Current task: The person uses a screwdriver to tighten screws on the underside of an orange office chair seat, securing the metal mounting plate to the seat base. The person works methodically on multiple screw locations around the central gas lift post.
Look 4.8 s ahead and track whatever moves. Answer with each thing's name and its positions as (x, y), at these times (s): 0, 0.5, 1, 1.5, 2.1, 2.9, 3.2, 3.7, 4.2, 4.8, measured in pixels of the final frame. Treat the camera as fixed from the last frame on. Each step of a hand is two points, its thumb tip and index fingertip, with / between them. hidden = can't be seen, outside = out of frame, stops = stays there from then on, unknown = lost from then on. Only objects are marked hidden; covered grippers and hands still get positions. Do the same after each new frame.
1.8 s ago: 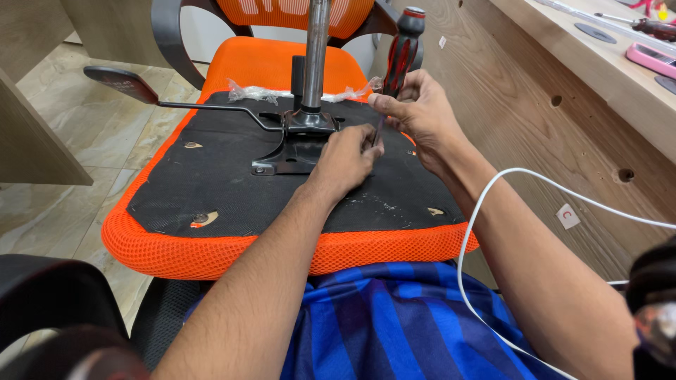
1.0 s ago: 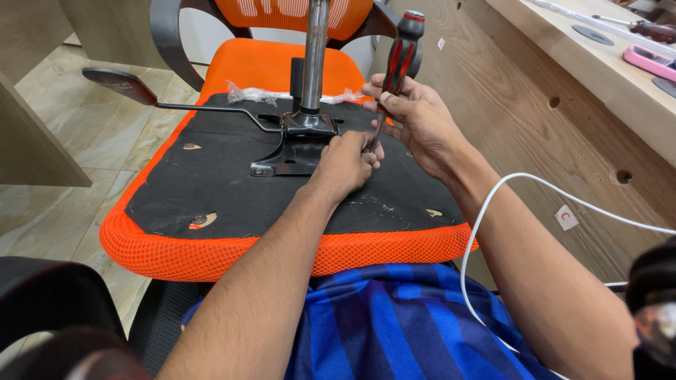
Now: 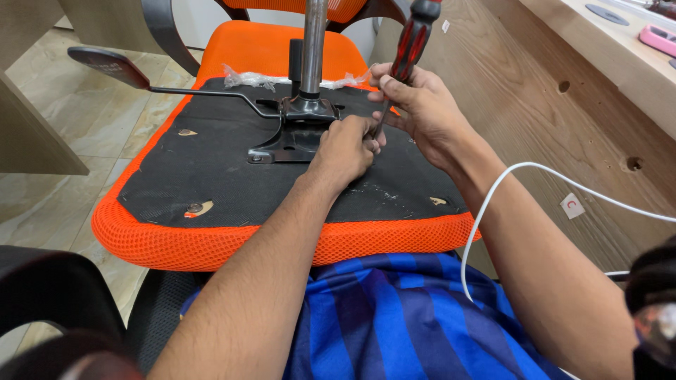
red and black screwdriver: (400, 70) (401, 70) (405, 69) (395, 65) (387, 67) (386, 65) (397, 68) stops
right hand: (384, 78)/(375, 73) (374, 84)/(376, 81) (379, 81)/(385, 77) (386, 84)/(378, 73) (381, 83)/(374, 78) (385, 80)/(372, 78) (376, 89)/(393, 78) (371, 90)/(375, 79) (368, 92)/(382, 79) (377, 89)/(375, 78)

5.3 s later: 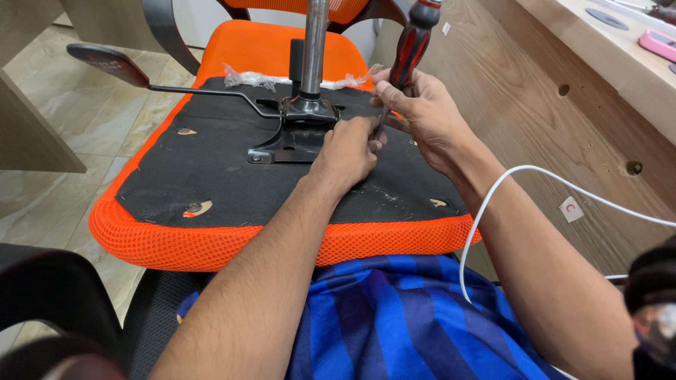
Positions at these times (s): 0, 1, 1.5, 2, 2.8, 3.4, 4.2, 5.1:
red and black screwdriver: (401, 72) (406, 72) (405, 68) (400, 71) (405, 73) (289, 70) (283, 71) (263, 72)
orange chair seat with metal plate and post: (286, 169) (286, 169) (286, 169) (286, 169) (286, 169) (274, 175) (287, 173) (276, 172)
left hand: (370, 147)/(379, 145) (377, 143)/(379, 148) (380, 140)/(381, 143) (376, 137)/(380, 146) (375, 143)/(374, 139) (190, 146)/(169, 136) (189, 159)/(158, 181) (253, 134)/(261, 139)
right hand: (378, 88)/(377, 80) (388, 79)/(410, 73) (390, 81)/(391, 75) (393, 82)/(386, 72) (393, 79)/(391, 79) (285, 75)/(280, 67) (278, 71)/(277, 58) (258, 24)/(258, 40)

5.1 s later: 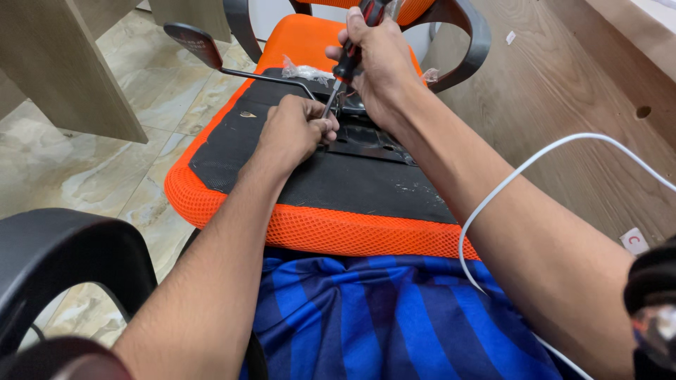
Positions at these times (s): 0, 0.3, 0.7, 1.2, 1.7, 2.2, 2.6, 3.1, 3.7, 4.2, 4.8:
red and black screwdriver: (349, 60) (338, 54) (354, 58) (336, 50) (341, 58) (351, 60) (348, 56) (339, 55) stops
left hand: (327, 120)/(333, 126) (332, 113)/(337, 117) (335, 114)/(344, 121) (330, 115)/(332, 117) (330, 123)/(325, 113) (331, 124)/(328, 117) (330, 117)/(336, 112) (332, 118)/(335, 113) (331, 112)/(332, 107) (329, 108)/(337, 109) (335, 116)/(324, 117)
right hand: (354, 13)/(350, 29) (327, 6)/(333, 30) (338, 7)/(354, 34) (327, 54)/(326, 50) (322, 76)/(324, 65) (332, 59)/(333, 66) (333, 63)/(337, 64) (325, 70)/(325, 69) (324, 62)/(329, 71) (328, 60)/(333, 77) (321, 62)/(327, 69)

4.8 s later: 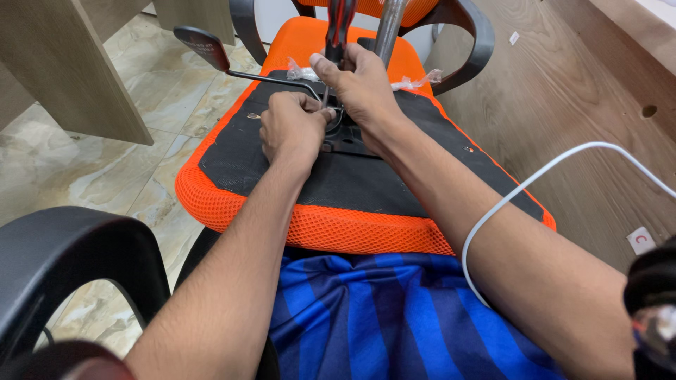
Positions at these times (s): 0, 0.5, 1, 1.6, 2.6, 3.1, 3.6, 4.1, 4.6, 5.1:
left hand: (331, 115)/(320, 116) (327, 109)/(333, 111) (326, 107)/(328, 105) (330, 112)/(322, 111) (327, 103)/(325, 99) (328, 98)/(326, 93) (325, 99)/(329, 91) (330, 101)/(339, 102) (333, 108)/(334, 109) (333, 113)/(329, 113)
right hand: (316, 61)/(322, 68) (324, 62)/(325, 59) (322, 58)/(325, 62) (322, 67)/(325, 50) (329, 63)/(342, 38) (319, 64)/(324, 63) (323, 66)/(328, 55) (342, 64)/(335, 42) (344, 67)/(347, 43) (340, 64)/(347, 42)

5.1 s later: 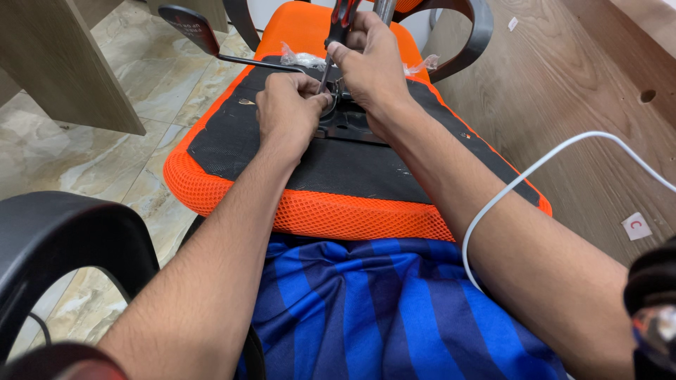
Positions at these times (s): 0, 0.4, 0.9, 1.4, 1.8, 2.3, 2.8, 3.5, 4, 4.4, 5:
left hand: (327, 98)/(323, 98) (324, 94)/(329, 97) (325, 92)/(326, 93) (325, 95)/(323, 85) (323, 87)/(331, 84) (324, 92)/(327, 90) (324, 93)/(330, 91) (324, 85)/(325, 82) (323, 88)/(317, 80) (321, 89)/(326, 86) (325, 98)/(322, 94)
right hand: (334, 46)/(341, 23) (319, 46)/(329, 35) (321, 50)/(328, 36) (322, 45)/(331, 33) (319, 40)/(326, 31) (320, 43)/(321, 28) (327, 38)/(327, 15) (311, 44)/(318, 36) (309, 43)/(314, 35) (324, 40)/(323, 28) (322, 41)/(335, 38)

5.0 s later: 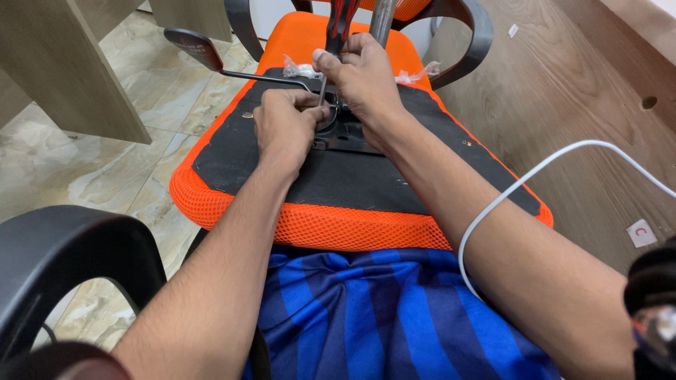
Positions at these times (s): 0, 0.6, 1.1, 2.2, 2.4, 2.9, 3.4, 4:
red and black screwdriver: (334, 46) (333, 47) (332, 47) (329, 48) (326, 48) (317, 47) (280, 42) (272, 36)
small metal screw: hidden hidden hidden hidden hidden (314, 142) (313, 142) (304, 129)
left hand: (324, 109)/(322, 105) (322, 105)/(322, 103) (318, 102)/(324, 98) (320, 94)/(324, 91) (325, 98)/(323, 99) (319, 94)/(321, 87) (287, 79)/(295, 74) (279, 75)/(288, 72)
right hand: (321, 55)/(334, 52) (319, 55)/(332, 52) (313, 54)/(322, 42) (319, 58)/(324, 50) (329, 58)/(327, 29) (310, 49)/(312, 55) (313, 134)/(320, 135) (309, 129)/(307, 126)

